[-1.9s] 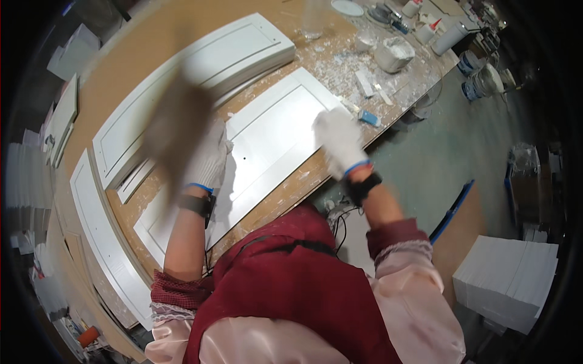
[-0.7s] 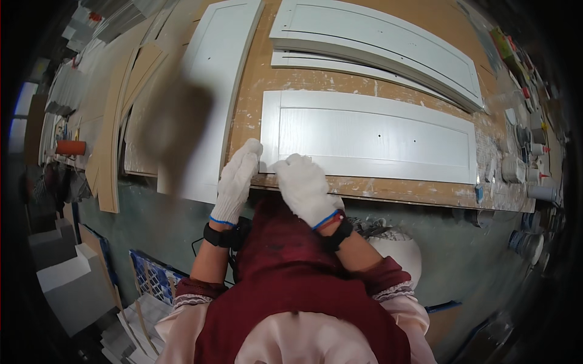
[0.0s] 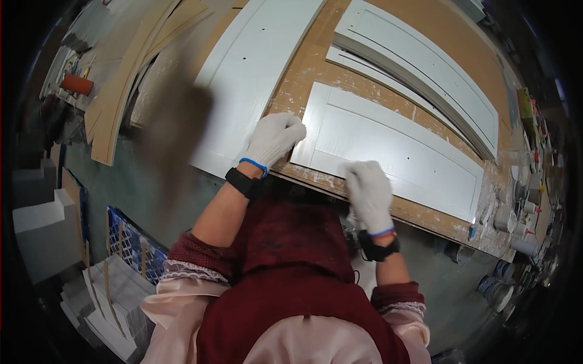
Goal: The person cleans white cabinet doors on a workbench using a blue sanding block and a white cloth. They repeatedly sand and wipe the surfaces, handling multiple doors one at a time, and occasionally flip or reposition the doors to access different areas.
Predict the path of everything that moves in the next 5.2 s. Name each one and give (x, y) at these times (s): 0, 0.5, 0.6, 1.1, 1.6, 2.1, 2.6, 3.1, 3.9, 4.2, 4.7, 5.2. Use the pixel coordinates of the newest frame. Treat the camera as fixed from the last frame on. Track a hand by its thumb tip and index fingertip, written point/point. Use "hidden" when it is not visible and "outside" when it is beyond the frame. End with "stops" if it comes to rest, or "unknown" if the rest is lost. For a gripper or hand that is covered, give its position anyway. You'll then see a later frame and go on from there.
white cabinet door: (414, 162) (414, 162) (414, 162) (414, 162) (414, 162) (414, 162) (414, 162) (414, 162) (412, 166) (382, 168) (414, 190) (413, 147)
white cloth: (353, 196) (332, 186) (319, 186) (324, 177) (332, 176) (338, 179) (335, 186) (350, 169) (420, 259) (414, 261) (428, 253) (434, 220)
left hand: (300, 129)/(290, 140) (304, 124)/(294, 134) (307, 120)/(296, 128) (312, 118)/(301, 119) (311, 114)/(303, 116) (311, 115)/(305, 115) (311, 115)/(305, 115) (311, 111)/(303, 115) (311, 132)/(288, 116) (273, 162)/(255, 156) (283, 204)/(273, 184) (261, 208)/(259, 180)
right hand: (348, 173)/(348, 170) (316, 157)/(317, 156) (309, 155)/(310, 154) (308, 142)/(311, 138) (314, 137)/(317, 132) (319, 145)/(321, 139) (319, 153)/(320, 149) (337, 129)/(343, 130) (432, 231)/(430, 239) (425, 236)/(423, 243) (428, 227)/(419, 222) (427, 196)/(418, 191)

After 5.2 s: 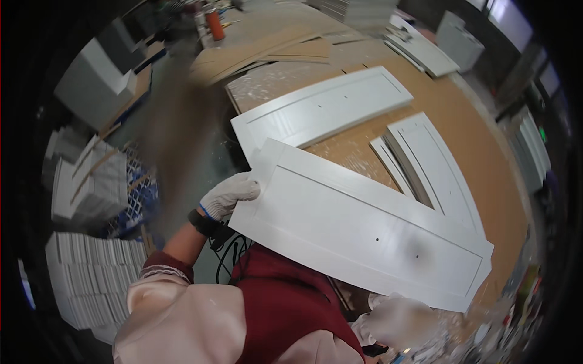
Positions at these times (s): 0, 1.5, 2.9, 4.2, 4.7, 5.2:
white cabinet door: (387, 241) (328, 109) (348, 103) stops
white cabinet door with groove: (446, 177) (446, 177) (455, 190) (358, 248) (327, 226) (375, 252)
white cloth: (372, 320) (389, 259) hidden (459, 329) stops
left hand: (256, 189)/(268, 181) (242, 145)/(227, 153) (402, 148)/(388, 124) (264, 135)/(268, 127) (223, 91)/(232, 93) (295, 153)/(287, 160)
right hand: (379, 295)/(375, 289) (407, 245)/(401, 240) (468, 299)/(469, 305) (408, 337)/(412, 332) (395, 321)/(397, 315) (415, 323)/(423, 323)

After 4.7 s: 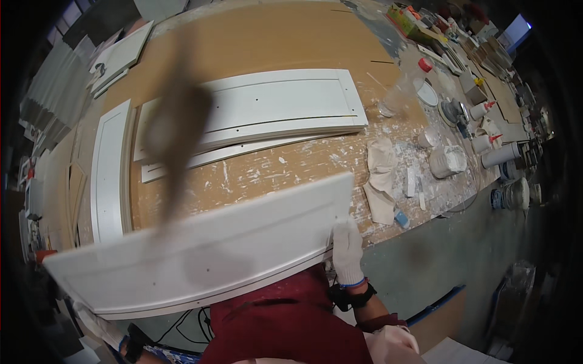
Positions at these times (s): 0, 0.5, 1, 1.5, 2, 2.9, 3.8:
white cabinet door with groove: (191, 268) (241, 222) (254, 210) (261, 206) (263, 228) stops
blue sanding block: (401, 218) (401, 218) (401, 218) (402, 209) (409, 172) (411, 178) (411, 178)
left hand: (79, 303)/(82, 292) (131, 262)/(138, 268) (166, 246)/(156, 237) (267, 186)/(259, 158) (269, 208)/(270, 182) stops
right hand: (338, 224)/(336, 212) (363, 189)/(371, 175) (377, 227)/(377, 211) (398, 211)/(414, 196) (407, 173)/(413, 164) (390, 196)/(391, 192) (375, 184)/(374, 182)

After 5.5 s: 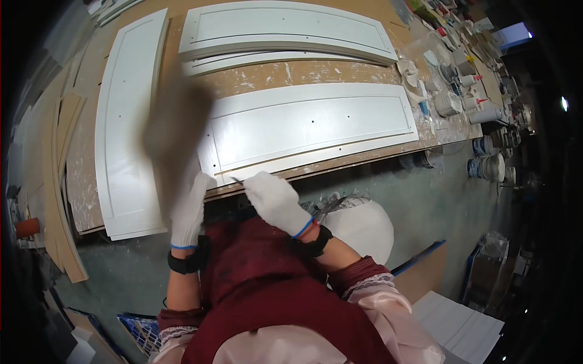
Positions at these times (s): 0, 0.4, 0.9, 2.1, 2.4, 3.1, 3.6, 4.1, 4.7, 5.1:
thin metal scraper blade: (238, 181) (332, 139) (289, 154) (232, 177) (212, 185) (204, 144) (320, 77) (354, 83) (399, 88) (370, 83)
left hand: (203, 175)/(199, 164) (202, 186)/(194, 172) (203, 186)/(193, 172) (175, 180)/(192, 179) (182, 190)/(194, 188) (215, 216)/(215, 208) (226, 166)/(194, 146) (212, 159)/(184, 140) (197, 156)/(176, 143) (205, 157)/(179, 141)
right hand: (279, 175)/(279, 175) (336, 149)/(338, 150) (317, 159)/(316, 157) (227, 188)/(228, 189) (225, 187)/(228, 187) (216, 157)/(218, 155) (310, 86)/(315, 86) (354, 90)/(355, 91) (402, 95)/(404, 98) (371, 94)/(372, 94)

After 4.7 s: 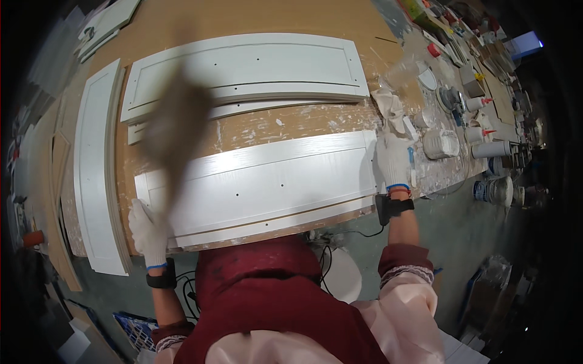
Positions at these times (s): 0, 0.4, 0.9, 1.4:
white cabinet door with groove: (260, 190) (263, 190) (267, 187) (275, 185)
thin metal scraper blade: (378, 127) (335, 126) (255, 140) (165, 172)
left hand: (152, 212)/(136, 199) (158, 213)/(137, 198) (177, 227)/(157, 208) (188, 244)/(166, 218)
right hand: (379, 138)/(383, 141) (335, 140)/(338, 140) (249, 157)/(255, 156) (176, 180)/(179, 176)

